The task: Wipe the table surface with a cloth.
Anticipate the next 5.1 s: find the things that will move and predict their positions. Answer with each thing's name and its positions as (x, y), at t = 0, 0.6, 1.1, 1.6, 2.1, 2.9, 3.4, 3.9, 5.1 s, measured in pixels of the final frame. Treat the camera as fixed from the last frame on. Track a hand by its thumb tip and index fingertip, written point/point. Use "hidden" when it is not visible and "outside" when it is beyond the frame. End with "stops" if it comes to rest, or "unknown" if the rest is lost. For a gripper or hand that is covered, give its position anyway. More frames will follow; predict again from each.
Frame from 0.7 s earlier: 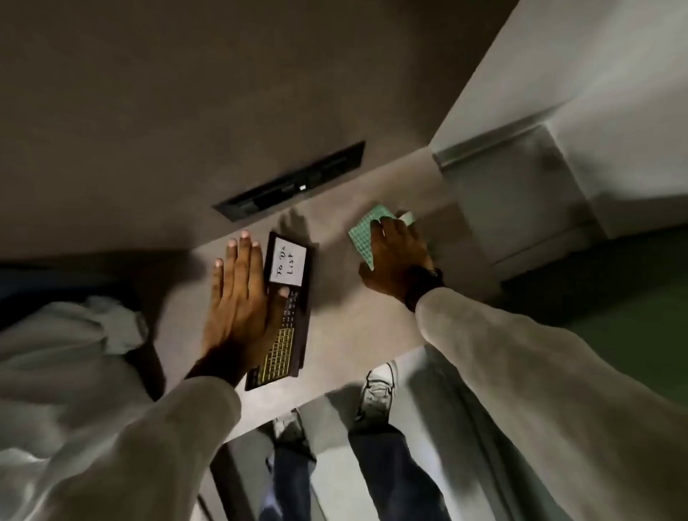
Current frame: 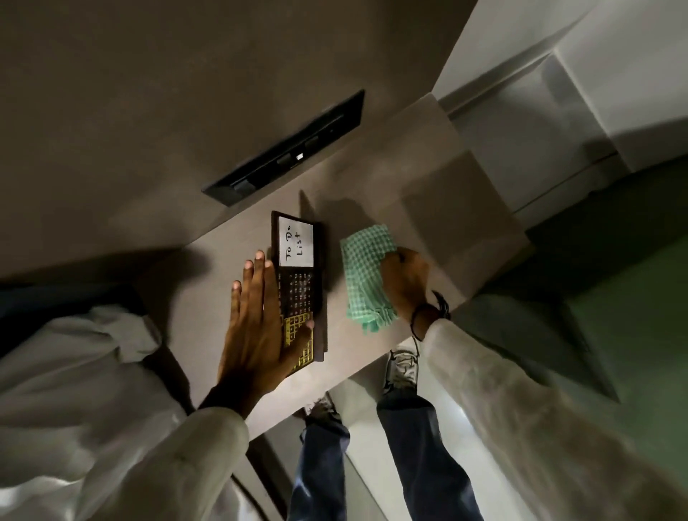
green checked cloth: (372, 275) (322, 283) (324, 272) (322, 280) (301, 283) (318, 286) (321, 276) (322, 285) (315, 282)
left hand: (311, 317)/(268, 264) (320, 337)/(268, 266) (324, 338)/(267, 264) (325, 339)/(267, 264) (322, 341)/(265, 266) (325, 343)/(267, 265) (325, 339)/(268, 265) (326, 347)/(268, 263) (324, 338)/(266, 265)
right hand: (390, 257)/(383, 273) (318, 291)/(317, 294) (321, 276)/(321, 286) (321, 284)/(316, 288) (297, 287)/(304, 293) (316, 285)/(316, 286) (317, 279)/(324, 274) (321, 292)/(327, 280) (312, 283)/(314, 289)

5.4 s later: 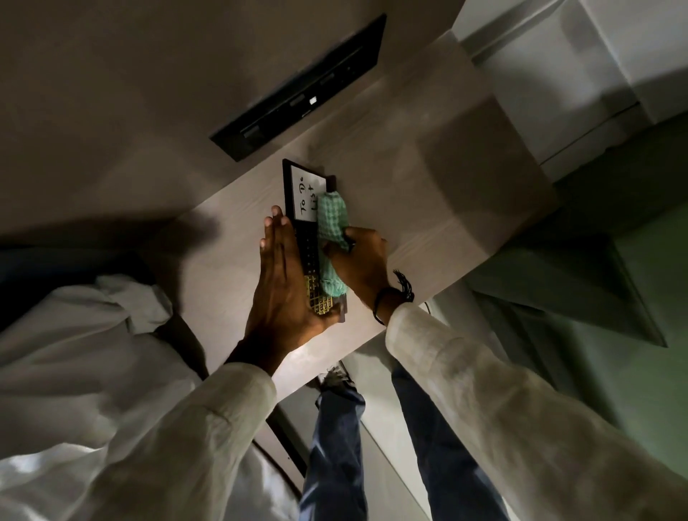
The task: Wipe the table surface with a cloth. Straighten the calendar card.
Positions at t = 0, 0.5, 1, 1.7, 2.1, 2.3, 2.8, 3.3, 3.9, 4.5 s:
green checked cloth: (333, 242) (324, 237) (334, 237) (417, 154) stops
dark desk calendar with to-do list card: (311, 241) (310, 240) (311, 239) (312, 238) (312, 240) (307, 242) (307, 244) (275, 218) (252, 196) (256, 195)
left hand: (346, 299)/(281, 225) (346, 300)/(281, 222) (346, 298)/(279, 224) (347, 287)/(282, 222) (344, 285)/(274, 228) (308, 271)/(244, 280) (233, 298)/(264, 310) (161, 230)/(222, 230) (149, 206)/(198, 204) (157, 213)/(187, 223)
right hand: (328, 241)/(332, 249) (319, 236)/(322, 239) (328, 239)/(327, 240) (406, 190)/(413, 170) (368, 177)/(379, 161) (297, 147)/(313, 165) (294, 144)/(327, 186) (321, 140)/(328, 180) (302, 122)/(304, 155) (302, 111)/(314, 152)

